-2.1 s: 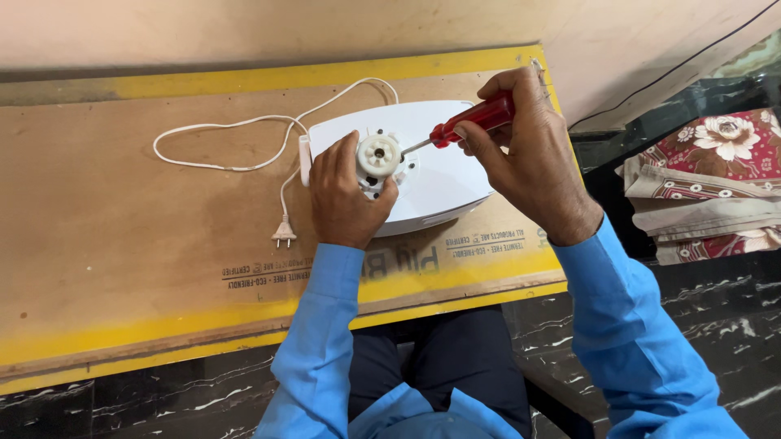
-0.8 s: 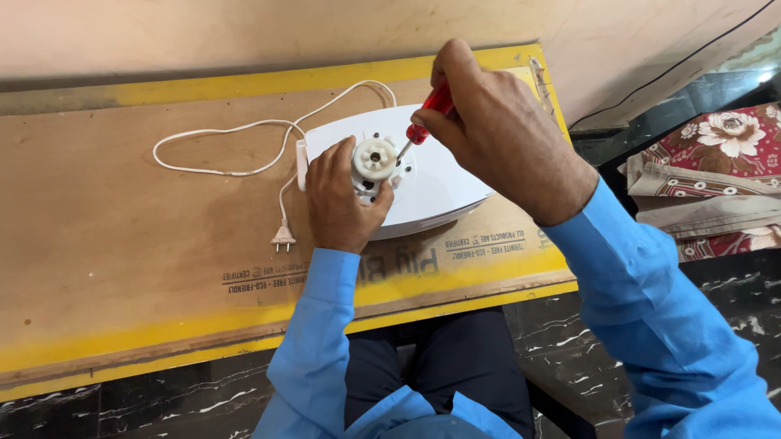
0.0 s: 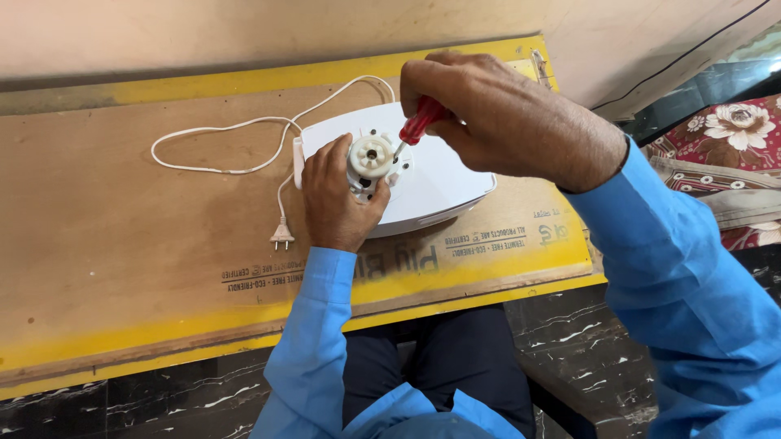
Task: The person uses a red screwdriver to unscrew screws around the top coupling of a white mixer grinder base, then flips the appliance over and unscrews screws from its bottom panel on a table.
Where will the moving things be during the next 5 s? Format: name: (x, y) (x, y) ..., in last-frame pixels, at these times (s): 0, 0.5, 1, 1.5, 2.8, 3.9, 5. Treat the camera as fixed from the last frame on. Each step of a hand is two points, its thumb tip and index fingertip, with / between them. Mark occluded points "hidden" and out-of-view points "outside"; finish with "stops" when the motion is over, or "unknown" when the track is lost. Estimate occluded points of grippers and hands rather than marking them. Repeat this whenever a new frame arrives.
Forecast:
red-handled screwdriver: (417, 123) (421, 118) (428, 123) (422, 117) (432, 116) (429, 106) (428, 118)
left hand: (382, 180)/(348, 136) (386, 180)/(353, 135) (391, 179)/(357, 135) (390, 178)/(357, 135) (400, 172)/(370, 133) (400, 175)/(370, 130) (397, 177)/(369, 130)
right hand: (424, 123)/(420, 106) (413, 106)/(429, 81) (430, 121)/(429, 105) (422, 119)/(426, 103) (422, 109)/(430, 73) (424, 116)/(416, 77) (425, 111)/(438, 77)

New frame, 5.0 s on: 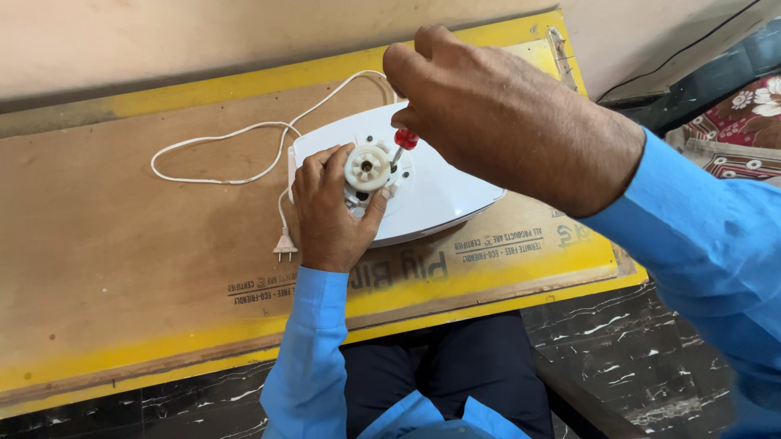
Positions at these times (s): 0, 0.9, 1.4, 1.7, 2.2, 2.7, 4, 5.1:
red-handled screwdriver: (406, 138) (442, 109) (497, 141) (500, 147) (487, 157) (462, 169) (462, 178) (462, 178)
left hand: (386, 193)/(350, 144) (393, 191)/(350, 151) (388, 185)/(343, 162) (348, 176)/(329, 158) (312, 178)/(316, 162) (290, 216)/(313, 170) (280, 233)/(309, 177) (331, 250)/(271, 225)
right hand: (403, 129)/(416, 89) (452, 116)/(454, 83) (517, 144)/(533, 125) (528, 153)/(550, 135) (505, 171)/(521, 158) (470, 203)/(488, 190) (394, 234)/(387, 177) (356, 227)/(369, 179)

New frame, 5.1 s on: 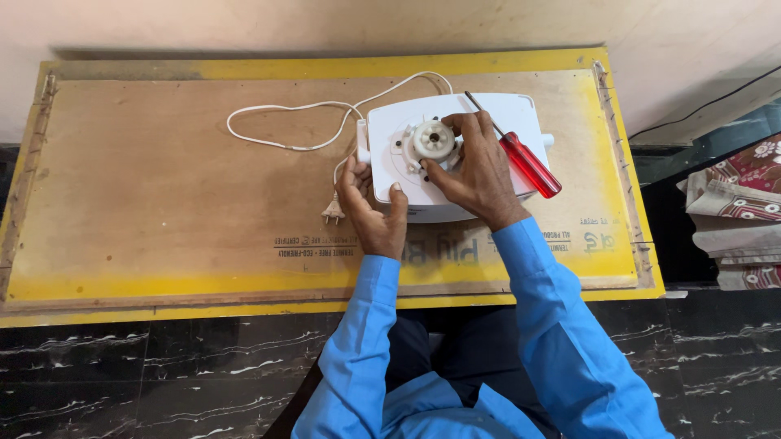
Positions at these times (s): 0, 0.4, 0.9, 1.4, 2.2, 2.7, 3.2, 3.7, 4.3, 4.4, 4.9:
right hand: (429, 163)/(448, 124) (425, 161)/(449, 129) (429, 163)/(446, 124) (429, 161)/(457, 133) (437, 167)/(460, 120) (439, 172)/(452, 128) (434, 170)/(454, 131) (434, 167)/(463, 133) (435, 170)/(453, 128) (432, 168)/(458, 131) (432, 170)/(461, 140)

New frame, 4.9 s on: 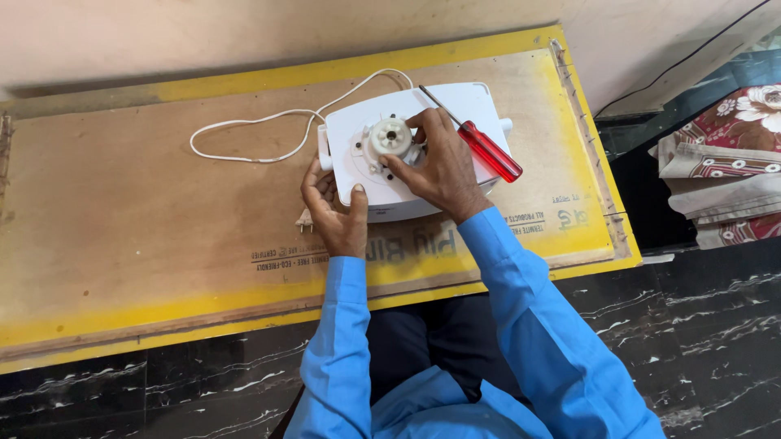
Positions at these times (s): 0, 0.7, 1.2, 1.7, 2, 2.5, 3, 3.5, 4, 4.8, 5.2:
red-handled screwdriver: (473, 135) (473, 135) (473, 135) (470, 140) (521, 138) (544, 184) stops
white mixer grinder base: (414, 152) (414, 152) (414, 152) (414, 152) (414, 152) (414, 152) (414, 152) (414, 152) (418, 154) (423, 172) (423, 169)
left hand: (360, 186)/(316, 157) (361, 188)/(316, 158) (360, 187)/(316, 156) (359, 191)/(315, 160) (359, 190)/(316, 159) (360, 190)/(317, 162) (361, 191)/(319, 162) (360, 194)/(338, 174) (354, 190)/(343, 166) (352, 196)/(346, 178) (349, 174)/(352, 169)
right hand: (385, 159)/(411, 125) (385, 162)/(409, 126) (415, 162)/(425, 134) (478, 166)/(493, 149) (523, 163)/(535, 157) (541, 199)/(559, 189) (536, 193)/(556, 185) (477, 194)/(496, 170) (468, 190)/(487, 169) (476, 204)/(500, 188) (475, 188)/(501, 180)

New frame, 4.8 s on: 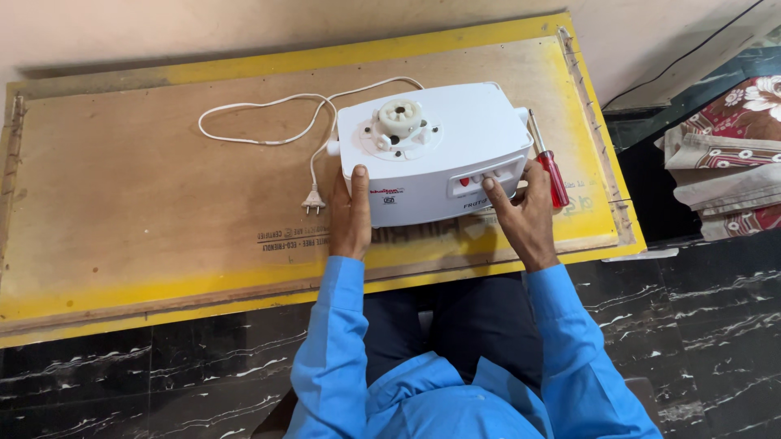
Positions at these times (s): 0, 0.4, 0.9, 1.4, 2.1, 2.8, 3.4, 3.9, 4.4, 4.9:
white mixer grinder base: (431, 152) (432, 149) (428, 141) stops
left hand: (360, 168)/(354, 154) (357, 147)/(360, 146) (349, 119)/(353, 124) (346, 115)/(352, 129) (343, 115)/(348, 127) (342, 112)/(348, 120) (342, 112)/(352, 131) stops
right hand: (485, 181)/(509, 166) (484, 164)/(511, 157) (482, 142)/(509, 146) (490, 136)/(505, 135) (501, 141)/(507, 129) (514, 143)/(508, 128) (509, 153)/(510, 138) stops

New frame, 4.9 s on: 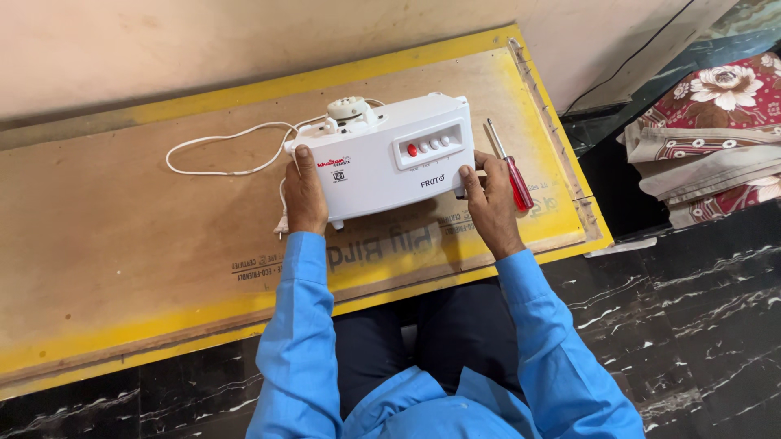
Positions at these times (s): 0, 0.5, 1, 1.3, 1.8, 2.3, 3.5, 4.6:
left hand: (300, 141)/(315, 154) (300, 142)/(318, 153) (300, 145)/(318, 157) (301, 146)/(321, 161) (303, 146)/(315, 158) (330, 153)/(324, 128) (370, 142)/(367, 127) (369, 139)/(367, 125)
right hand: (465, 168)/(469, 156) (466, 168)/(468, 156) (465, 168)/(468, 156) (465, 168)/(470, 155) (466, 168)/(470, 156) (465, 167)/(469, 155) (415, 176)/(416, 145) (413, 174)/(420, 138)

